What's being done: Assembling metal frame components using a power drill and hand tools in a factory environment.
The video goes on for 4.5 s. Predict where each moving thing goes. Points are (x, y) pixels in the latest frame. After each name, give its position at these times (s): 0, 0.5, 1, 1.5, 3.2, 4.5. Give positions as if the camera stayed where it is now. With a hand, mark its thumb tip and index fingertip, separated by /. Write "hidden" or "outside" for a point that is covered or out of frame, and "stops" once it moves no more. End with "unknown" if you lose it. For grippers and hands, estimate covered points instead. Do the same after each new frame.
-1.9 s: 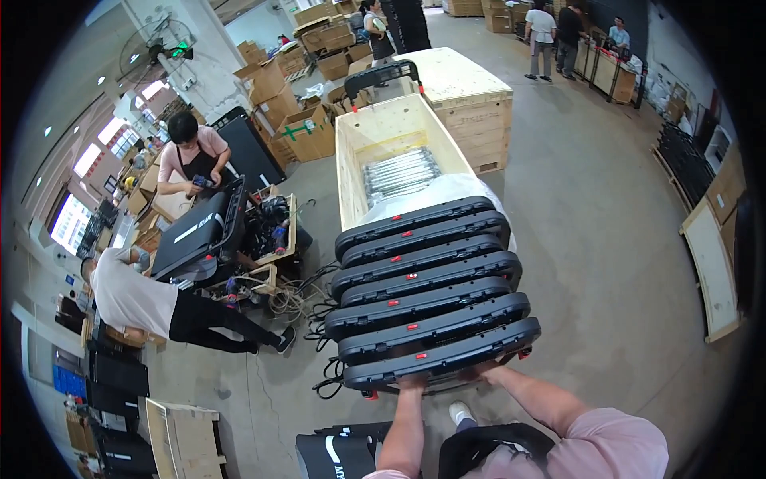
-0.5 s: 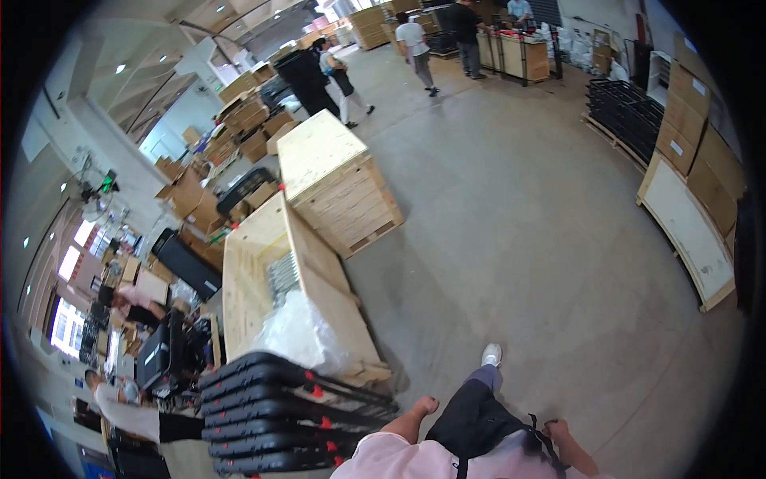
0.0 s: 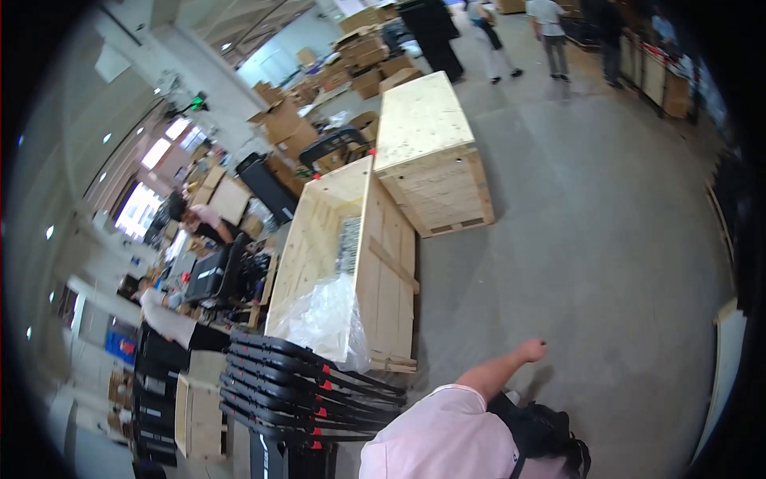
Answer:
left hand: (544, 348)/(543, 346) (531, 367)/(529, 367) (633, 271)/(629, 279) (689, 215)/(685, 219) (697, 135)/(696, 139) (679, 57)/(682, 60)
right hand: (574, 445)/(571, 444) (647, 381)/(644, 384) (684, 346)/(682, 351) (704, 319)/(702, 320) unknown

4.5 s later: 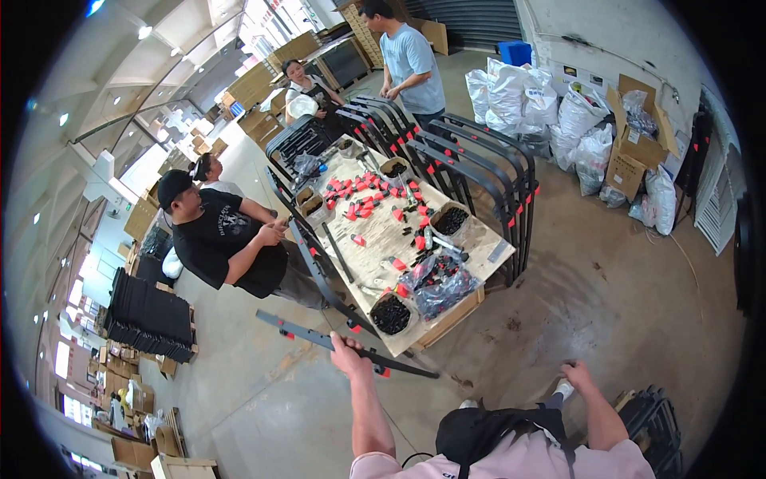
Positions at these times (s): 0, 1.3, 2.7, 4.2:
single black metal frame with red clips: (341, 345) (555, 305) (474, 230) (495, 233)
small bunch of black frames with red clips: (479, 186) (479, 186) (479, 186) (457, 229)
left hand: (334, 334)/(344, 342) (602, 231)/(594, 234) (535, 202)/(535, 206) (525, 202)/(516, 200)
right hand: (564, 368)/(563, 367) (584, 193)/(579, 192) (445, 142)/(429, 142) (448, 154)/(449, 156)

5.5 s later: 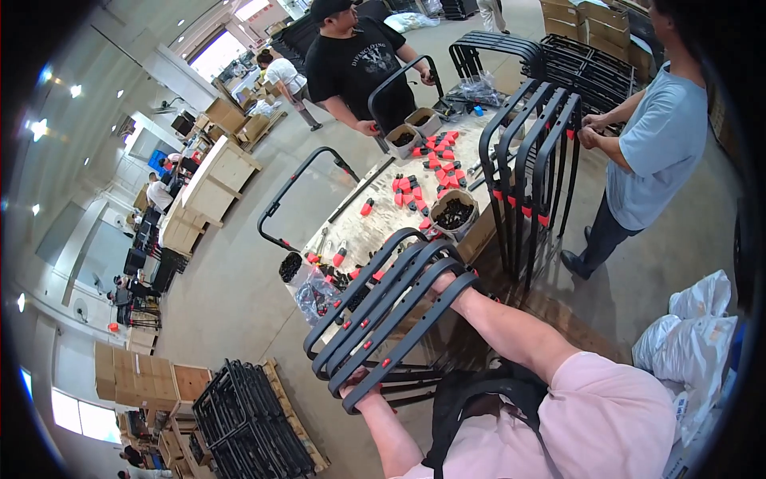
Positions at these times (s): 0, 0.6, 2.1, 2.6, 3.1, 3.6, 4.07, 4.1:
single black metal frame with red clips: (407, 341) (400, 341) (439, 363) (449, 363) (456, 373) (447, 370) (435, 397) (428, 403)
small bunch of black frames with red clips: (377, 301) (372, 303) (404, 328) (415, 335) (424, 340) (418, 336) (403, 364) (394, 369)
left hand: (339, 370)/(342, 358) (331, 367)/(333, 356) (348, 386)/(346, 369) (371, 409)/(371, 393) (374, 415)/(375, 398) (374, 409)/(379, 390) (356, 432)/(359, 417) (351, 440)/(353, 425)
right hand: (416, 258)/(410, 266) (415, 240)/(403, 247) (452, 269)/(439, 272) (476, 274)/(463, 281) (481, 301)/(468, 311) (482, 293)/(470, 295) (463, 325)/(463, 306) (456, 329)/(454, 309)

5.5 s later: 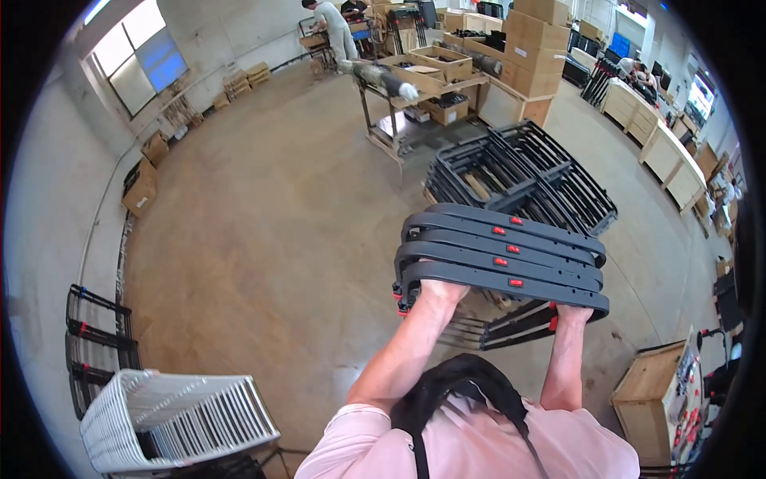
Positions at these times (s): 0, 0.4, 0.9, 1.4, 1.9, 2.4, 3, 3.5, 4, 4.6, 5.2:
single black metal frame with red clips: (505, 286) (426, 219) (364, 165) (343, 130) (343, 109) (362, 104) (374, 119) (374, 113) (370, 132) (346, 126) (331, 119)
small bunch of black frames with red clips: (503, 242) (391, 154) (324, 101) (319, 77) (317, 58) (344, 55) (355, 57) stops
left hand: (433, 233)/(457, 221) (335, 154)/(348, 145) (297, 103)/(309, 98) (298, 73)/(308, 71) (309, 64)/(316, 62) (336, 59)/(342, 57) (331, 73)/(330, 77) (334, 63)/(339, 58) (331, 71)/(335, 67) (322, 71)/(327, 69) (340, 36)/(344, 35)
right hand: (563, 276)/(573, 263) (461, 192)/(474, 187) (374, 128)/(388, 123) (357, 105)/(365, 99) (340, 80)/(349, 78) (364, 78)/(372, 78) (382, 81)/(383, 79) (336, 106)/(336, 104) (331, 124)/(330, 119) (324, 100)/(325, 100) (308, 90)/(310, 91)

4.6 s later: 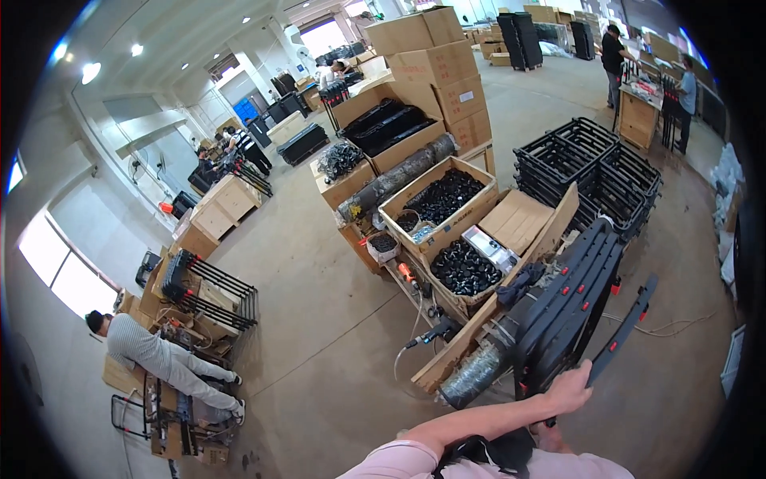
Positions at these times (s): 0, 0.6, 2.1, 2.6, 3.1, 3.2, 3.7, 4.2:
single black metal frame with red clips: (608, 350) (635, 351) (459, 257) (464, 284) (452, 267) stops
black pneumatic drill: (436, 333) (436, 333) (436, 333) (436, 333) (440, 335) (441, 335) (445, 337) (378, 385)
left hand: (588, 387)/(584, 373) (417, 358)/(424, 340) (357, 203)/(356, 207) (357, 201)/(353, 197) (421, 249)/(427, 250) (424, 266)/(429, 267) (481, 248)/(489, 238) (477, 251)/(487, 238)
right hand: (536, 421)/(538, 418) (556, 447)/(550, 443) (422, 298)/(426, 300) (410, 316)/(414, 313) (451, 333)/(454, 341) (445, 335)/(449, 342) (423, 336)/(432, 345) (362, 374)/(364, 389)

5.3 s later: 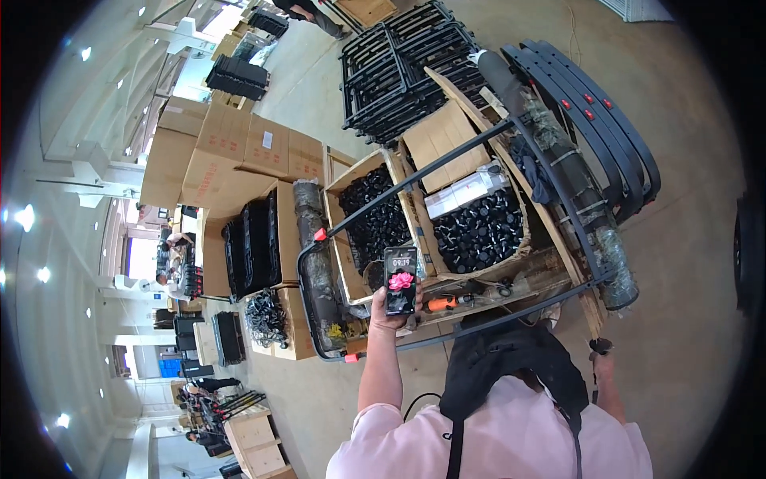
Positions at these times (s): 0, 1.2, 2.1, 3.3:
smartphone: (400, 280) (449, 200) stops
black pneumatic drill: (600, 348) (624, 387) (613, 301) (615, 305)
left hand: (381, 290)/(415, 280) (521, 225)/(522, 215) (629, 290)/(625, 291) (630, 296)/(627, 298)
right hand: (593, 359)/(597, 357) (612, 401)/(607, 406) (601, 317)/(609, 330) (597, 320)/(606, 320)

